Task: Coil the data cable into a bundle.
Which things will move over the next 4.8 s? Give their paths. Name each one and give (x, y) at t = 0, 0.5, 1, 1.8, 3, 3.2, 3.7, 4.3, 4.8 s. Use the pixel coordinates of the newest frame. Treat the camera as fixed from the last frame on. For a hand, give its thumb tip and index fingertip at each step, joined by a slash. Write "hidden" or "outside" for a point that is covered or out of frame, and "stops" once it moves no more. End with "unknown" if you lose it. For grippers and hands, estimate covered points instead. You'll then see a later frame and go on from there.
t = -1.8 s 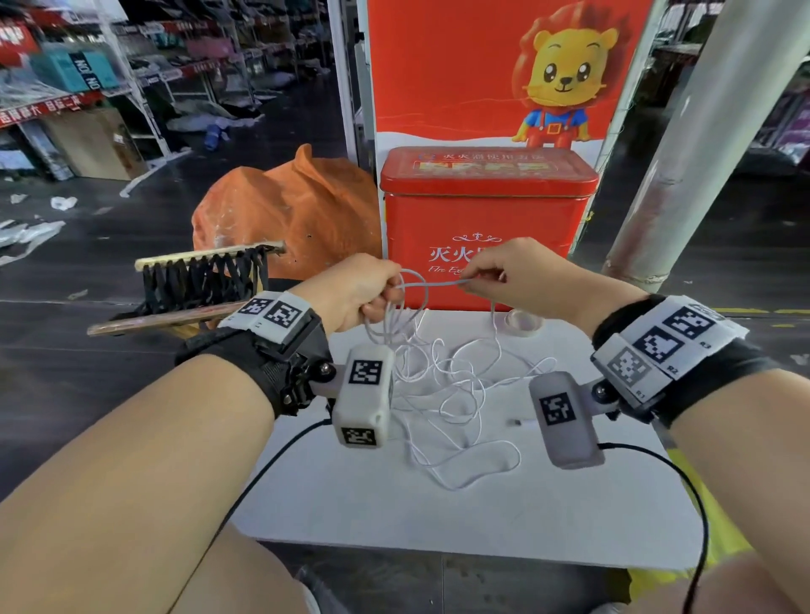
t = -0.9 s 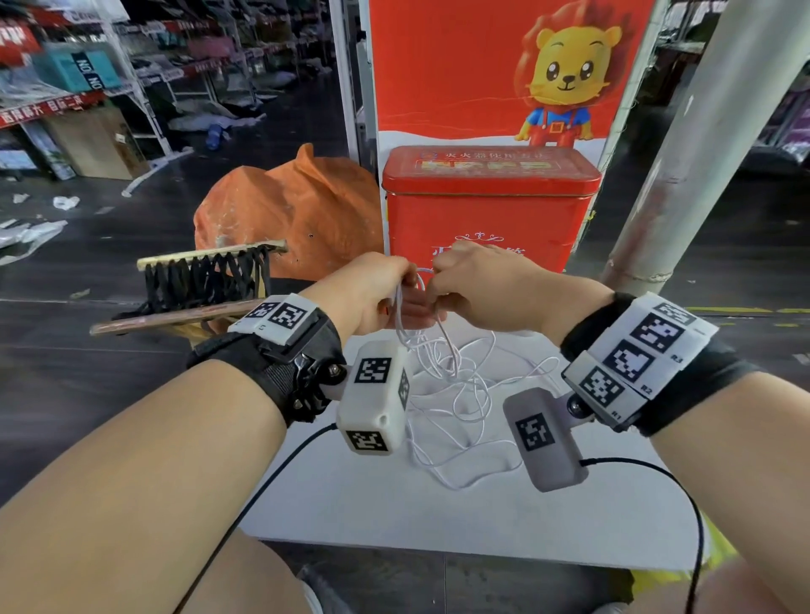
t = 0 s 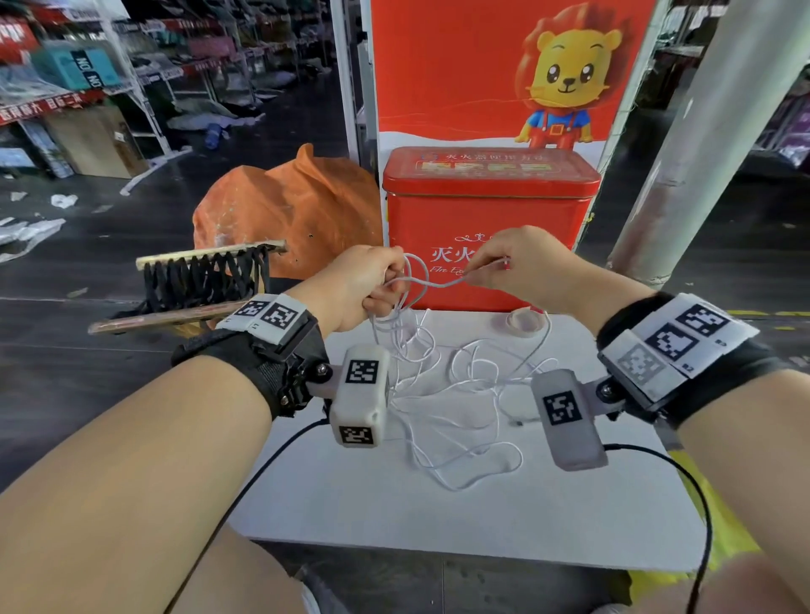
white data cable: (425, 348) (446, 363) (453, 351) (453, 333) (466, 291) (468, 291) (458, 305) (442, 266) (405, 253)
left hand: (401, 262)/(398, 268) (432, 279)/(438, 297) (444, 265)/(449, 282) (452, 244)/(445, 271) (412, 231)/(392, 259) (395, 231)/(383, 261) (407, 240)/(391, 263) (371, 196)/(355, 224) (334, 194)/(330, 222)
right hand: (465, 275)/(463, 276) (429, 303)/(444, 297) (441, 268)/(455, 257) (459, 238)/(447, 260) (490, 261)/(491, 262) (497, 220)/(507, 236) (499, 218)/(503, 239) (512, 248)/(515, 273) (528, 266)/(536, 293)

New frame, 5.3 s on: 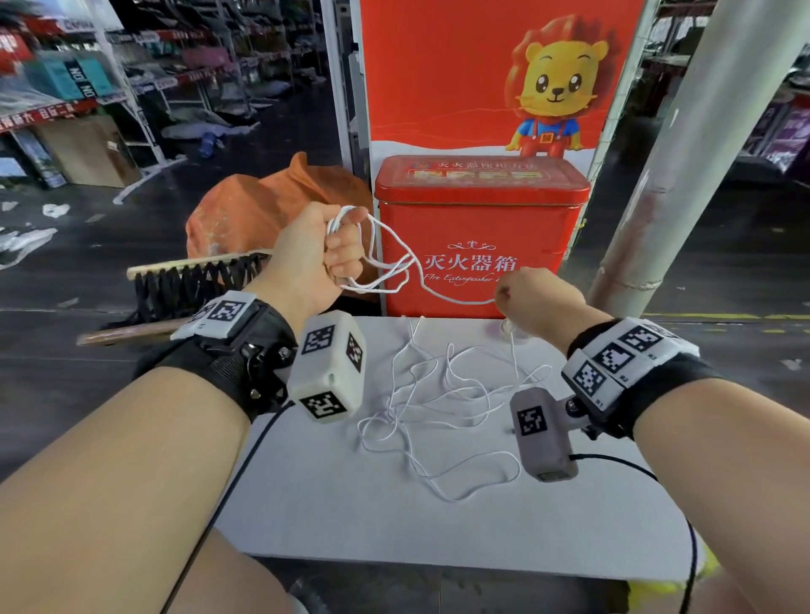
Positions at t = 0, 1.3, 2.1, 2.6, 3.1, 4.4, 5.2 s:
white data cable: (397, 270) (435, 338) (444, 353) (446, 347) (437, 325) (456, 364) (447, 339)
left hand: (345, 214)/(365, 217) (401, 261)/(411, 270) (440, 275)/(447, 289) (432, 262)/(435, 283) (400, 254)/(399, 261) (451, 259)/(427, 311) (427, 261)/(393, 290)
right hand: (512, 292)/(506, 309) (402, 307)/(400, 307) (400, 317)/(451, 267) (412, 309)/(438, 269) (424, 296)/(430, 248) (434, 281)/(433, 271) (470, 321)/(473, 315)

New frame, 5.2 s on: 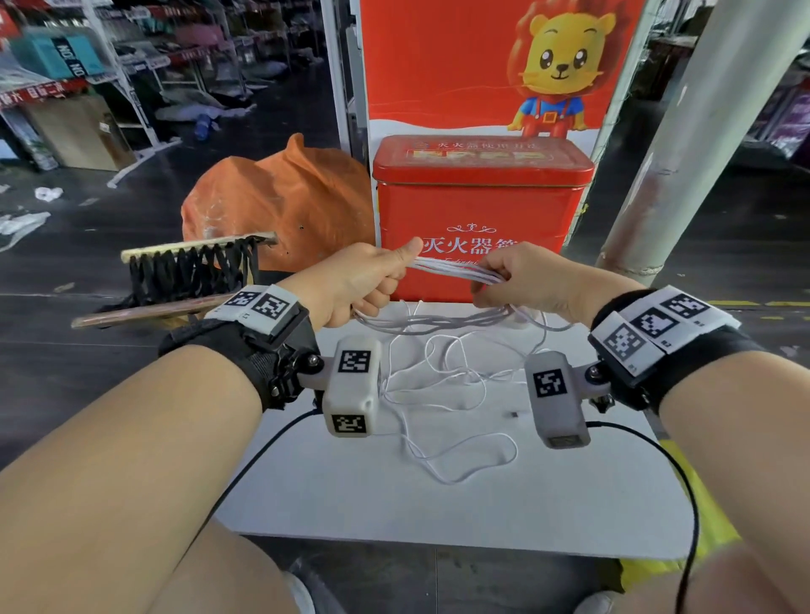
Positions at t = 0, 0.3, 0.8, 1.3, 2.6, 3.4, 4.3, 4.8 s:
white data cable: (445, 322) (446, 321) (446, 314) (445, 309) (402, 260) (358, 247) (347, 226) (377, 255)
left hand: (426, 241)/(391, 270) (419, 260)/(395, 266) (406, 250)/(394, 280) (398, 226)/(397, 245) (348, 221)/(320, 244) (303, 210)/(295, 237) (259, 194)/(270, 210) (317, 184)/(315, 210)
right hand: (469, 304)/(472, 297) (462, 270)/(471, 284) (484, 283)/(479, 277) (464, 289)/(490, 283) (504, 269)/(504, 284) (517, 234)/(537, 239) (507, 259)/(535, 256) (537, 258)/(537, 266)

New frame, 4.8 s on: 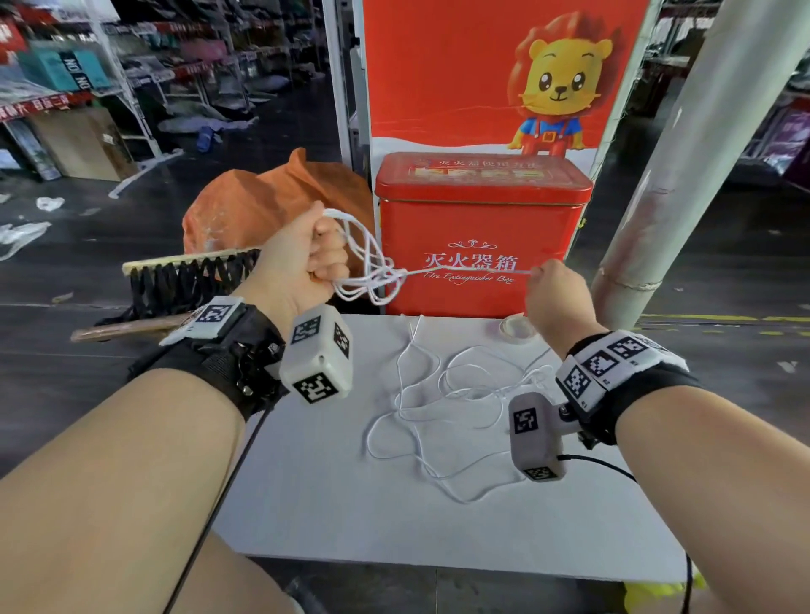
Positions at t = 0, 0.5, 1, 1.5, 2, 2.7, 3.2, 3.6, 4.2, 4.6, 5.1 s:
white data cable: (380, 272) (425, 264) (385, 284) (429, 336) (435, 330) (456, 343) (453, 328) (466, 298) (449, 319) (453, 276) (377, 282)
left hand: (322, 202)/(320, 229) (363, 161)/(354, 200) (376, 209)/(389, 242) (438, 251)/(432, 285) (433, 238)/(428, 273) (423, 241)/(409, 268) (446, 269)/(427, 294) (408, 233)/(397, 261) (437, 251)/(413, 292) (379, 210)/(362, 240) (338, 230)/(317, 253)
right hand: (538, 276)/(539, 283) (557, 299)/(551, 311) (418, 306)/(415, 307) (429, 286)/(448, 267) (423, 274)/(445, 240) (446, 310)/(461, 307) (497, 274)/(485, 250) (474, 246)/(472, 264) (473, 281)/(476, 291) (466, 273)/(466, 251) (567, 252)/(557, 277)

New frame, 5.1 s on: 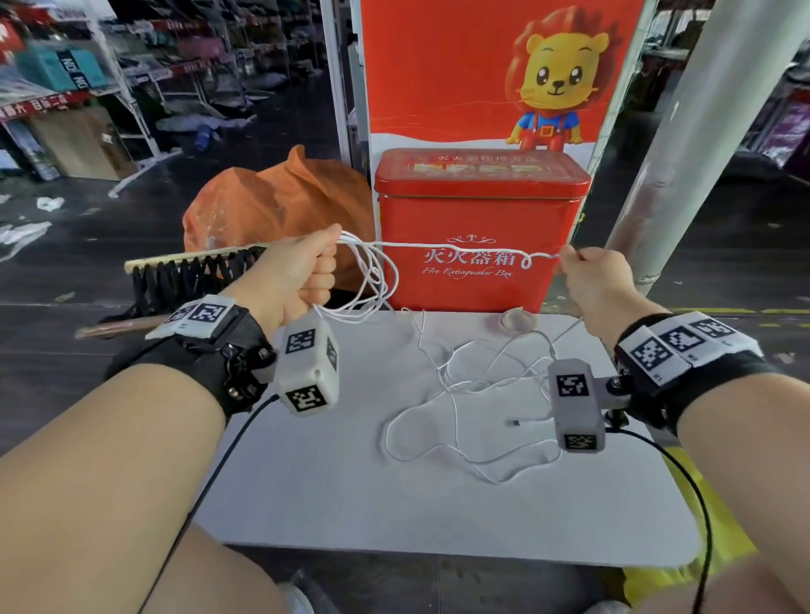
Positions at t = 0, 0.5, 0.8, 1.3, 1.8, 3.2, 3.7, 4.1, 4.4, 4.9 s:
white data cable: (377, 276) (343, 277) (360, 289) (437, 321) (427, 324) (445, 350) (451, 294) (400, 257) (370, 268) (365, 260)
left hand: (339, 225)/(318, 248) (302, 233)/(295, 251) (327, 248)/(314, 263) (394, 226)/(369, 257) (421, 247)/(389, 271) (441, 248)/(418, 279) (396, 210)/(382, 233) (333, 206)/(319, 230) (312, 225)/(301, 244) (302, 216)/(294, 237)
right hand: (564, 245)/(555, 270) (559, 248)/(553, 250) (519, 217)/(527, 227) (486, 254)/(478, 267) (454, 256)/(445, 232) (432, 268)/(451, 294) (465, 261)/(456, 270) (491, 284)/(504, 299) (514, 262)/(524, 257) (541, 250)/(525, 259)

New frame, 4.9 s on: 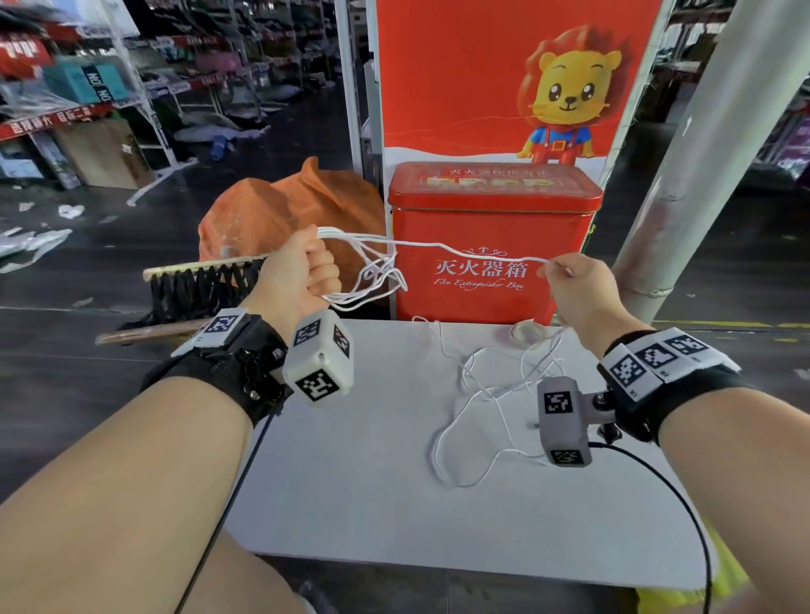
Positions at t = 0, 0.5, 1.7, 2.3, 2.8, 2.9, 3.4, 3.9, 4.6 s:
white data cable: (380, 272) (469, 248) (442, 358) (411, 328) (430, 347) (438, 350) (437, 345) (465, 327) (472, 296)
left hand: (319, 230)/(311, 251) (392, 174)/(382, 208) (426, 298)/(446, 312) (397, 271)/(395, 283) (422, 284)/(426, 297) (436, 287)/(434, 306) (463, 275)/(443, 314) (440, 226)/(408, 263) (431, 242)/(407, 276)
right hand: (553, 264)/(537, 273) (532, 302)/(530, 321) (426, 339)/(433, 313) (460, 276)/(453, 278) (416, 300)/(432, 303) (418, 303)/(433, 285) (475, 282)/(493, 280) (455, 309)/(458, 294) (486, 248)/(507, 268)

